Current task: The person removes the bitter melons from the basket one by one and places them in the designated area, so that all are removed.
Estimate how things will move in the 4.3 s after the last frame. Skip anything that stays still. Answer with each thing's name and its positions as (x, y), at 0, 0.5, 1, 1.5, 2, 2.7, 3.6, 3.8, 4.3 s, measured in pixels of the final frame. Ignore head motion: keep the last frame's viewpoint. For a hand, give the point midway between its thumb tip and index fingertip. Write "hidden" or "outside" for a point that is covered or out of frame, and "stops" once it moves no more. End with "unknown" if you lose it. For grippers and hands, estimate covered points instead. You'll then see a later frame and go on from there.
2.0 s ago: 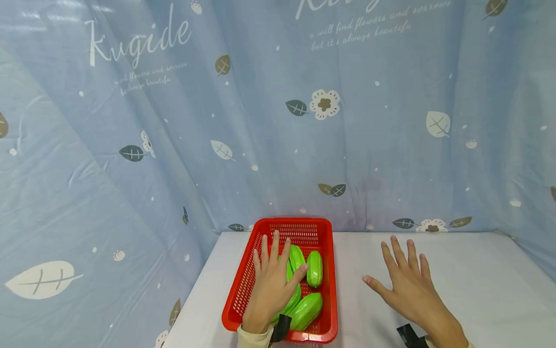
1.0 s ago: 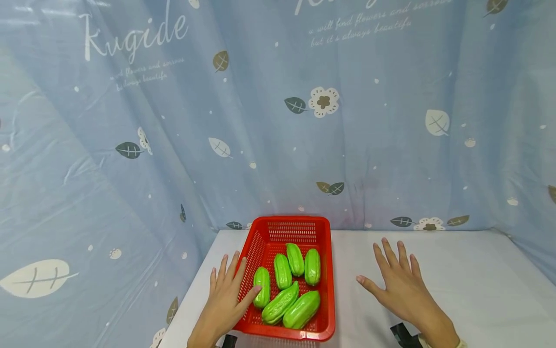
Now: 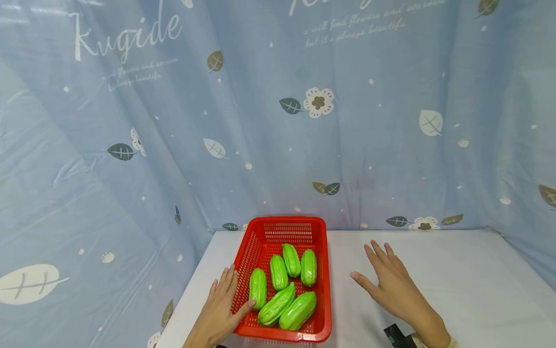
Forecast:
right hand: (357, 263) (331, 250) (303, 243) (281, 250) (283, 245) (290, 249) (291, 260) stops

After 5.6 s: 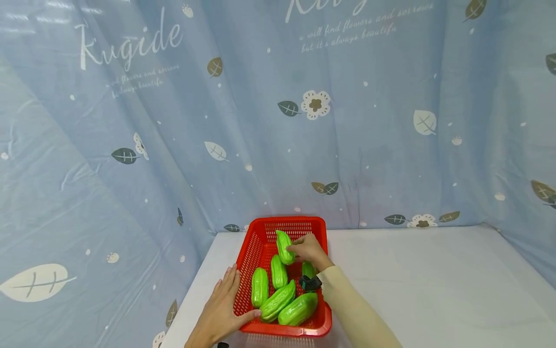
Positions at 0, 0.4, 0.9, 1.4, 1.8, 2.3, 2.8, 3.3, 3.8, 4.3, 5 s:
green bitter melon: (285, 247) (285, 243) (290, 239) (304, 242) (317, 243) (332, 243) (343, 244) (348, 247) (348, 253) (347, 260) (346, 267)
right hand: (286, 249) (288, 245) (294, 242) (310, 246) (323, 247) (340, 248) (351, 249) (356, 253) (356, 259) (354, 266) (353, 272)

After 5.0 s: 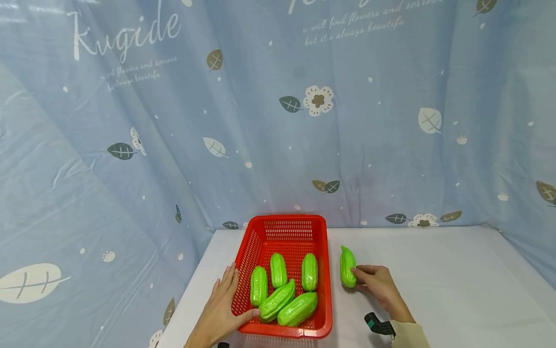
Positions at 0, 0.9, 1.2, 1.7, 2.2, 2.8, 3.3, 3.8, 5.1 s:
green bitter melon: (347, 268) (347, 269) (346, 269) (336, 273) stops
right hand: (353, 272) (351, 273) (353, 271) (359, 267) (362, 263) (353, 246) (314, 234) (282, 243) (279, 264)

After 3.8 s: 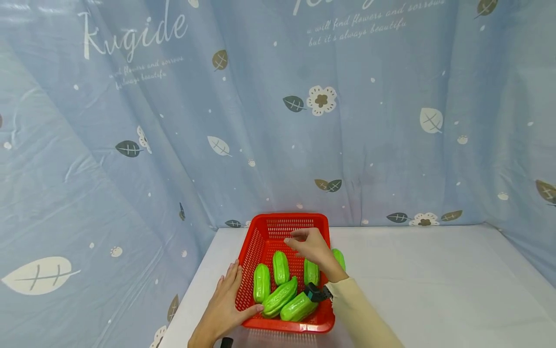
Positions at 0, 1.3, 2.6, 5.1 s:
green bitter melon: (281, 268) (281, 268) (280, 271) (304, 249)
right hand: (285, 240) (281, 262) (279, 272) (307, 250)

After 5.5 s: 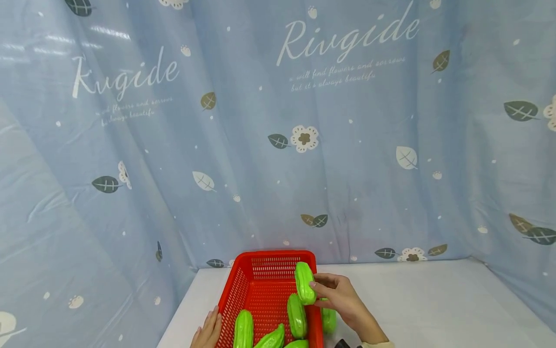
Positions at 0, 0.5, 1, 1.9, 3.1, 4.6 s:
green bitter melon: (305, 283) (320, 282) (333, 285) (344, 291) (345, 302) (345, 306)
right hand: (310, 283) (326, 283) (339, 286) (349, 292) (350, 303) (350, 306)

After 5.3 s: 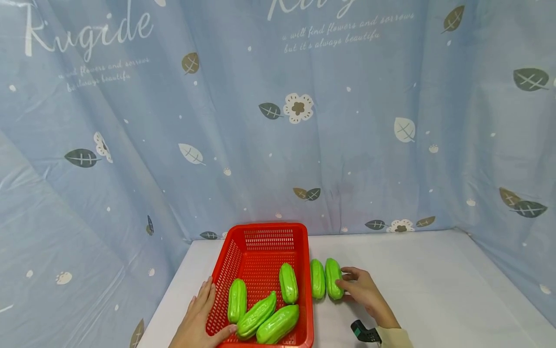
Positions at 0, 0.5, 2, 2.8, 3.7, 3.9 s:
right hand: (338, 279) (337, 279) (347, 264) (328, 262) (280, 253) (273, 255)

